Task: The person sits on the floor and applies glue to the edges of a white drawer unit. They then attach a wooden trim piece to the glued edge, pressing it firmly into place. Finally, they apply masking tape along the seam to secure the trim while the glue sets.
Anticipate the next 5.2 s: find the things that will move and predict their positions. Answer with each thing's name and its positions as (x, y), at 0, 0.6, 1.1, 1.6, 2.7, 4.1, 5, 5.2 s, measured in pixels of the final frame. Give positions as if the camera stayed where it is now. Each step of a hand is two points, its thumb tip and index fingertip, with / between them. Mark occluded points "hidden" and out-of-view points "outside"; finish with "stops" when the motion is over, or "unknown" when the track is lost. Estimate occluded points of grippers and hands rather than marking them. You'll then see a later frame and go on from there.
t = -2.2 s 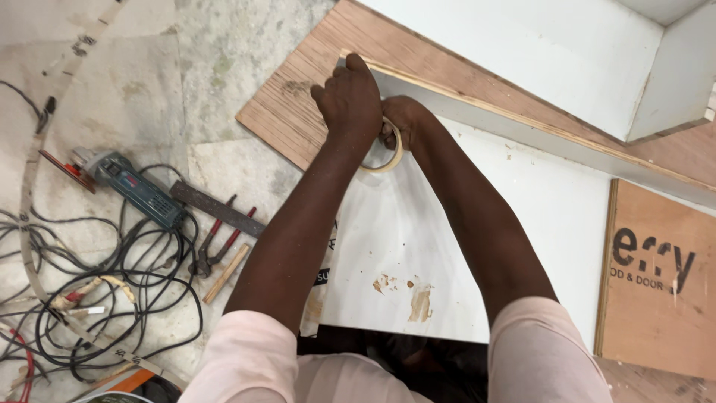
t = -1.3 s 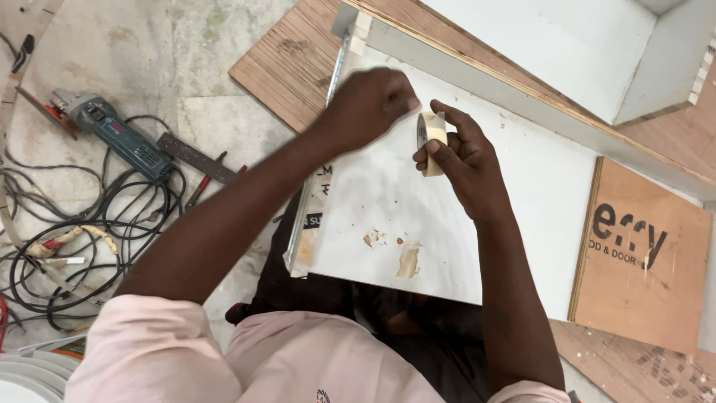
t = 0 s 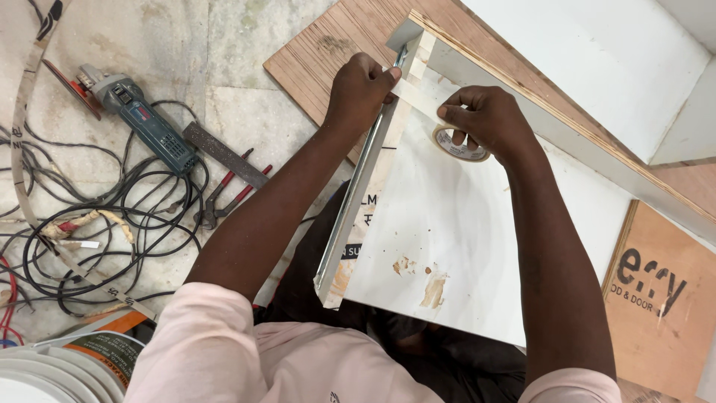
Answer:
roll of masking tape: (462, 141) (461, 148) (450, 146) (445, 152) (434, 182) (470, 150) (476, 173) (475, 173)
left hand: (399, 69)/(383, 81) (396, 83)/(381, 95) (395, 93)/(385, 106) (408, 104)/(390, 88) (423, 123)/(412, 107) (430, 97)/(408, 105) (403, 110)/(390, 121) (401, 112)/(388, 123)
right hand: (443, 111)/(445, 119) (433, 117)/(442, 129) (411, 122)/(427, 126) (414, 125)/(420, 131) (420, 149)/(426, 155) (462, 133)/(461, 122) (442, 144)/(456, 158) (441, 146)/(452, 156)

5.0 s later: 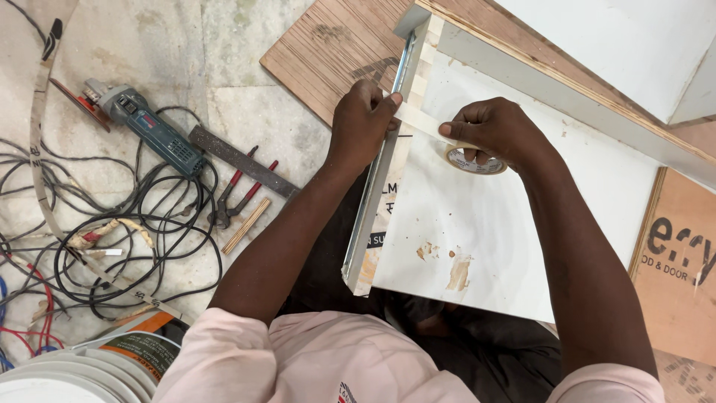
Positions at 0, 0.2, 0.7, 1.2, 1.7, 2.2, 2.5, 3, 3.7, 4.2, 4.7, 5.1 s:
roll of masking tape: (475, 158) (474, 158) (471, 156) (458, 152) (454, 145) (436, 130) (433, 138) (404, 164) (471, 169) (427, 183) (430, 183) (437, 190)
left hand: (398, 95)/(385, 107) (395, 97)/(383, 109) (391, 97)/(379, 111) (389, 100)/(378, 108) (389, 92)/(373, 78) (407, 94)/(379, 61) (402, 104)/(378, 78) (397, 110)/(379, 85) (457, 112)/(433, 79) (428, 172)/(409, 166) (391, 149)/(379, 153) (383, 145)/(376, 154)
right hand: (440, 129)/(455, 143) (438, 131)/(451, 141) (435, 131)/(448, 139) (414, 132)/(432, 135) (410, 125)/(424, 128) (409, 117)/(408, 117) (409, 114)/(403, 119) (400, 125)/(402, 135) (467, 149)/(469, 145) (422, 183)/(418, 171) (412, 168)/(415, 162) (419, 167)/(420, 171)

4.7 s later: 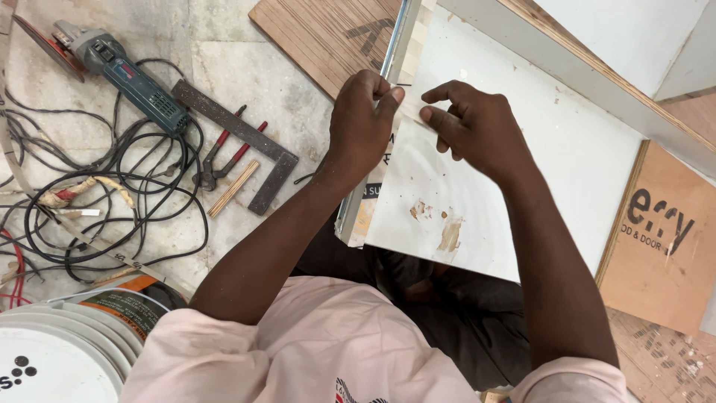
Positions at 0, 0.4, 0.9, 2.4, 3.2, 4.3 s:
roll of masking tape: (441, 129) (447, 138) (443, 142) (446, 131) (417, 148) (570, 157)
left hand: (401, 88)/(386, 93) (391, 85)/(383, 95) (386, 90)/(378, 100) (416, 108)/(389, 68) (409, 104)/(395, 77) (359, 52)/outside
right hand: (423, 111)/(426, 104) (430, 110)/(430, 116) (424, 115)/(429, 127) (418, 110)/(413, 116) (411, 107)/(404, 119) (526, 154)/(554, 131)

